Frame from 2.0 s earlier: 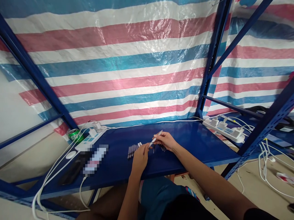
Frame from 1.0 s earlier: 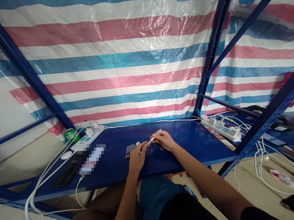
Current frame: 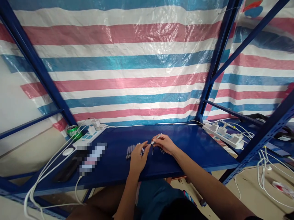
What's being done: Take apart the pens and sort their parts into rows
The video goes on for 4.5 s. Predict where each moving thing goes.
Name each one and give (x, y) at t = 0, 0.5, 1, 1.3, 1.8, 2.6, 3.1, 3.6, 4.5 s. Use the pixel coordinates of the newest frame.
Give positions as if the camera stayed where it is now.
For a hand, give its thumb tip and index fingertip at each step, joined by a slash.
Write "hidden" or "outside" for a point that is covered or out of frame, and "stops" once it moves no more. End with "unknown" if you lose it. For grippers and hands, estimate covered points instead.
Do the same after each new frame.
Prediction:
white pen: (153, 142) (151, 145) (150, 144) (150, 144) (150, 144) (123, 133) (118, 136) stops
white pen: hidden hidden hidden hidden hidden (142, 148) (142, 148) (145, 145) (151, 141)
left hand: (148, 147)/(149, 143) (150, 148)/(150, 145) (148, 147)/(148, 145) (147, 147)/(148, 146) (147, 146)/(148, 146) (123, 134)/(122, 135) (138, 143)/(138, 143) (146, 147)/(144, 145) (152, 143)/(153, 138)
right hand: (154, 140)/(153, 140) (153, 142)/(153, 141) (155, 139)/(155, 141) (154, 139)/(154, 140) (155, 138)/(154, 141) (165, 137)/(165, 141) (166, 140)/(165, 142) (166, 152)/(161, 139) (160, 143)/(159, 131)

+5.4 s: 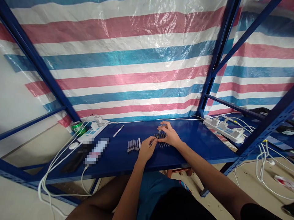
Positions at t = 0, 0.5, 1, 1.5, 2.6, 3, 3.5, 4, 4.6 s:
right hand: (157, 141)/(157, 130) (157, 142)/(156, 128) (160, 135)/(157, 131) (159, 137)/(153, 136) (161, 138)/(160, 139) (161, 140)/(160, 139) (161, 137)/(163, 142) (161, 139)/(161, 139) (162, 137)/(161, 136)

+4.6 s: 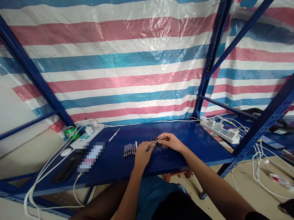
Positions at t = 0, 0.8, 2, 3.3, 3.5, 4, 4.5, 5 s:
white pen: (155, 142) (152, 140) (117, 131) (115, 135) stops
white pen: (136, 145) (136, 145) (136, 145) (146, 140) (152, 140) (158, 146) (158, 143) (156, 144)
left hand: (154, 145)/(155, 142) (150, 141)/(151, 139) (114, 137)/(114, 137) (145, 142)/(145, 143) (152, 143)/(151, 139) (157, 148)/(159, 148) (156, 147)/(159, 150) (156, 148)/(157, 143)
right hand: (159, 140)/(158, 139) (162, 135)/(160, 134) (161, 134)/(160, 136) (167, 139)/(167, 138) (169, 138)/(167, 136) (169, 123)/(169, 133) (167, 125)/(164, 137) (157, 138)/(150, 142)

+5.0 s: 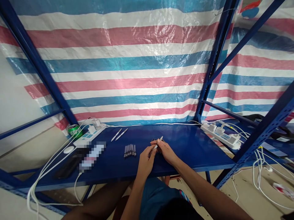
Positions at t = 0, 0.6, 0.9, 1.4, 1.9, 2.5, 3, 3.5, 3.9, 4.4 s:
white pen: (157, 146) (155, 147) (158, 149) (159, 151) (159, 153) (159, 154) (156, 144) (159, 144) (138, 135) (125, 134)
left hand: (156, 149)/(158, 145) (155, 150)/(157, 149) (158, 152)/(160, 152) (160, 153)/(162, 153) (161, 154)/(163, 153) (161, 155)/(162, 152) (150, 147)/(148, 141) (154, 148)/(153, 144) (136, 139)/(136, 139) (122, 136)/(119, 134)
right hand: (158, 140)/(151, 144) (159, 142)/(157, 142) (160, 143)/(163, 147) (163, 149)/(164, 150) (162, 149)/(165, 153) (162, 149)/(165, 154) (165, 144)/(164, 144) (166, 144)/(166, 142) (170, 139)/(168, 138) (168, 140)/(166, 142)

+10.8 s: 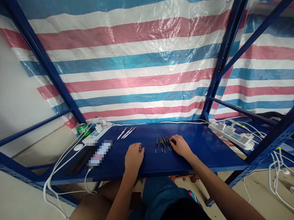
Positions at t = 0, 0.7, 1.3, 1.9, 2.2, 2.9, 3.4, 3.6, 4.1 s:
dark gray pen: (140, 148) (146, 146) (161, 146) (159, 146) (158, 147) (160, 148) (162, 149) stops
left hand: (142, 148)/(143, 145) (144, 150)/(145, 142) (161, 150)/(163, 146) (160, 150)/(163, 147) (159, 150)/(160, 148) (161, 150)/(163, 150) (163, 151)/(164, 148) stops
right hand: (172, 142)/(169, 142) (174, 136)/(172, 133) (174, 122)/(174, 135) (171, 123)/(171, 136) (162, 131)/(160, 141) (164, 145)/(164, 146) (167, 149)/(167, 152) (167, 147)/(168, 154) (166, 151)/(165, 149)

